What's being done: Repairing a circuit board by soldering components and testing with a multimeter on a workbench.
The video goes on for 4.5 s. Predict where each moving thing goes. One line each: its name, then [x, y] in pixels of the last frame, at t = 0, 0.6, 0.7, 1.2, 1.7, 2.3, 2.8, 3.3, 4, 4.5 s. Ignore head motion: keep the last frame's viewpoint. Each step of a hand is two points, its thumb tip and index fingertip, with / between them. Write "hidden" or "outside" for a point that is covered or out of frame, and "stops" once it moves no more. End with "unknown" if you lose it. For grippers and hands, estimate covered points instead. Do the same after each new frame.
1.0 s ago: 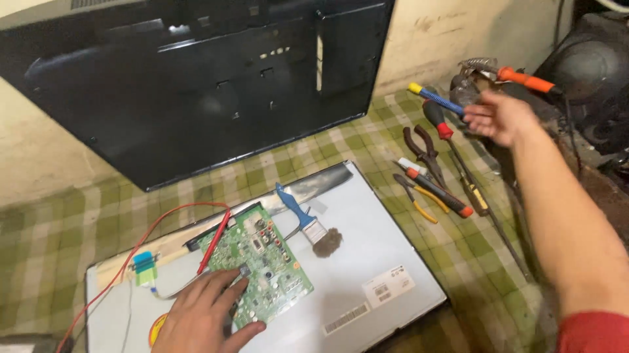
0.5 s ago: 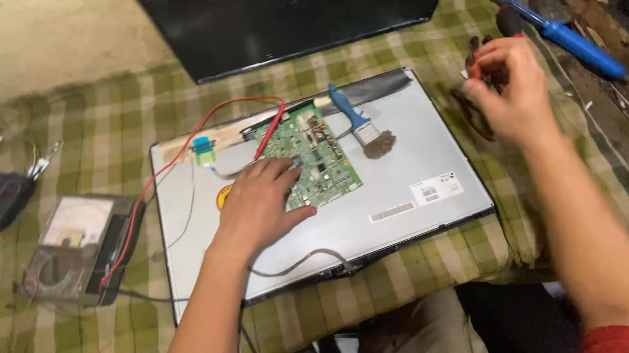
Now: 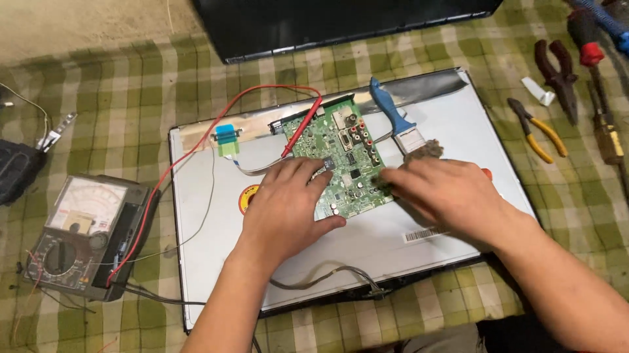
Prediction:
orange and black utility knife: [447, 180] [437, 188] [437, 186] [441, 175] [446, 166] [465, 167] [462, 165] [578, 128] [581, 154] hidden
left hand: [341, 222]/[329, 174] [340, 224]/[330, 174] [340, 224]/[330, 174] [340, 222]/[330, 173] [340, 222]/[330, 173] [342, 222]/[330, 174] [341, 222]/[331, 175] [360, 218]/[343, 150] [313, 171]/[294, 152] [235, 157]/[256, 148]
right hand: [399, 189]/[381, 173] [389, 200]/[374, 195] [388, 201]/[374, 197] [387, 199]/[379, 195] [394, 195]/[386, 193] [401, 193]/[402, 193] [401, 194]/[402, 197] [541, 99]/[545, 90] [512, 109]/[510, 98] [524, 106]/[531, 101]

